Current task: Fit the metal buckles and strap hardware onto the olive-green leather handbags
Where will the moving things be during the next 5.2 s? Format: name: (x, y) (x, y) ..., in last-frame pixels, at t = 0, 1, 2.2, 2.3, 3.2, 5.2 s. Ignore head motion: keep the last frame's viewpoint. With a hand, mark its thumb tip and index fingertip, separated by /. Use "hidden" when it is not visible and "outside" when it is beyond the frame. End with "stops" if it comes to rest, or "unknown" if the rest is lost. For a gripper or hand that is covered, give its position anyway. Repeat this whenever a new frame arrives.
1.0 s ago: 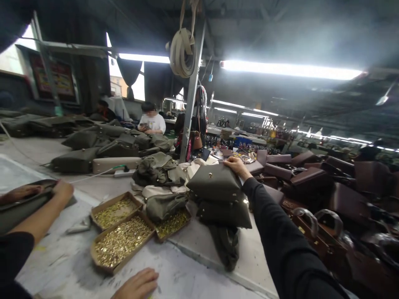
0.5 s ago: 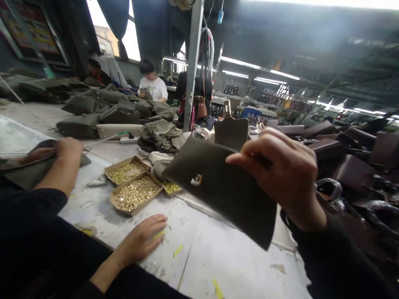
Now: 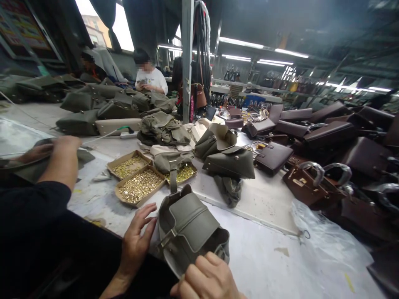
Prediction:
olive-green leather handbag with flap and buckle strap: (192, 231) (190, 228) (197, 214) (194, 216) (187, 213) (200, 247)
olive fabric zippered lining pouch: (170, 161) (170, 161) (170, 161) (170, 161) (181, 135) (233, 179)
right hand: (177, 272)/(191, 292) (193, 223)/(183, 207) (228, 177)/(229, 167) (211, 168)/(210, 163) (194, 136)/(192, 137) (239, 205)/(247, 189)

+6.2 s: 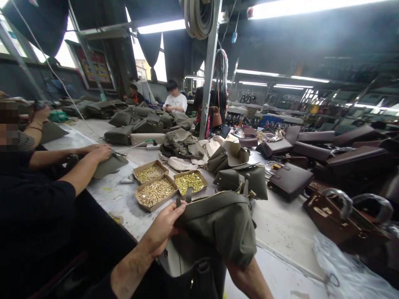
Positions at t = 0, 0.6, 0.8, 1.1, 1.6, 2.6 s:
olive-green leather handbag with flap and buckle strap: (193, 270) (195, 268) (195, 270) (196, 271) (195, 266) (194, 256)
olive fabric zippered lining pouch: (219, 224) (209, 218) (207, 218) (207, 218) (198, 237) (188, 238)
left hand: (187, 204)/(188, 205) (182, 201)/(183, 197) (180, 199)/(181, 197) (179, 199)/(178, 199) (182, 200)/(182, 195) (185, 211)/(189, 210)

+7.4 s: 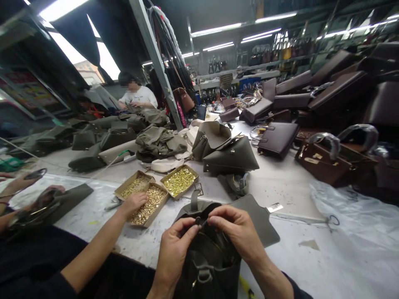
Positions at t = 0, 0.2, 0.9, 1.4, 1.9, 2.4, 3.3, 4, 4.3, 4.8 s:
olive-green leather handbag with flap and buckle strap: (209, 257) (205, 256) (204, 251) (204, 253) (203, 253) (202, 253) (198, 258) (203, 259) (205, 261) (199, 273)
olive fabric zippered lining pouch: (206, 245) (204, 246) (215, 250) (214, 251) (215, 251) (213, 252) (190, 250) (192, 245) (194, 247) (186, 255)
left hand: (197, 225)/(197, 222) (199, 226)/(198, 225) (209, 228)/(210, 228) (209, 229)/(211, 230) (208, 230)/(211, 230) (205, 235)/(209, 235) (189, 214)/(198, 192) (192, 217)/(198, 212) (192, 208)/(194, 210) (187, 212)/(182, 221)
right hand: (210, 218)/(210, 218) (204, 222)/(205, 224) (213, 224)/(215, 229) (213, 225)/(215, 229) (213, 225)/(215, 230) (209, 229)/(211, 232) (204, 238)/(202, 242) (208, 223)/(211, 225) (201, 213)/(203, 215) (191, 225)/(190, 229)

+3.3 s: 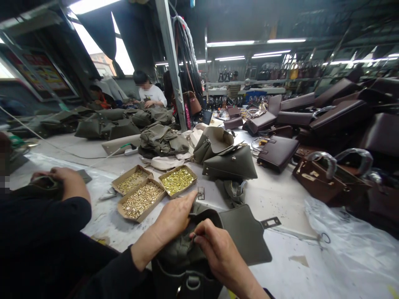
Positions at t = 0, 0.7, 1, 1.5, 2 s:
olive-green leather handbag with flap and buckle strap: (190, 257) (195, 258) (197, 260) (190, 271) (192, 268)
left hand: (185, 213)/(196, 192) (188, 216)/(194, 212) (190, 207)/(191, 209) (185, 210)/(178, 218) (190, 209)/(185, 216)
right hand: (198, 238)/(196, 241) (204, 223)/(206, 226) (198, 213)/(200, 215) (187, 224)/(186, 227) (194, 222)/(188, 225)

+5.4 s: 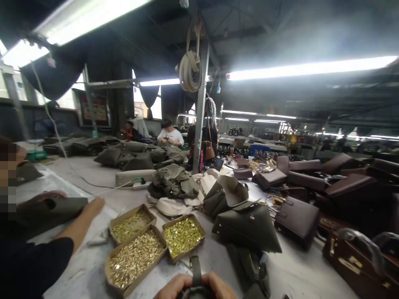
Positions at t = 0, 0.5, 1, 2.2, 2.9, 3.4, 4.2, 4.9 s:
small gold rivet: hidden hidden hidden hidden hidden hidden (148, 250) outside

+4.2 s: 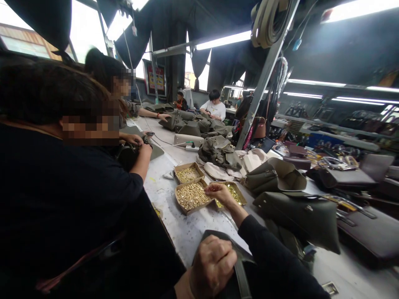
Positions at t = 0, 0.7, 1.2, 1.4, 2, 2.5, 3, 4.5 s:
olive-green leather handbag with flap and buckle strap: (240, 270) outside outside outside outside outside outside outside
small gold rivet: (205, 191) (238, 245) (236, 248) (236, 250) hidden hidden hidden hidden
left hand: (232, 263)/(240, 258) (230, 258)/(240, 261) (232, 259)/(241, 262) (231, 261)/(241, 263) (230, 260)/(241, 263) (227, 259)/(238, 262) (228, 257)/(236, 259) (226, 256)/(228, 255)
right hand: (202, 193)/(206, 194) (242, 243)/(238, 247) (238, 248)/(234, 252) (236, 248)/(234, 253) (235, 252)/(235, 249) (233, 254)/(234, 251) (234, 250)/(231, 249) (223, 246)/(230, 249)

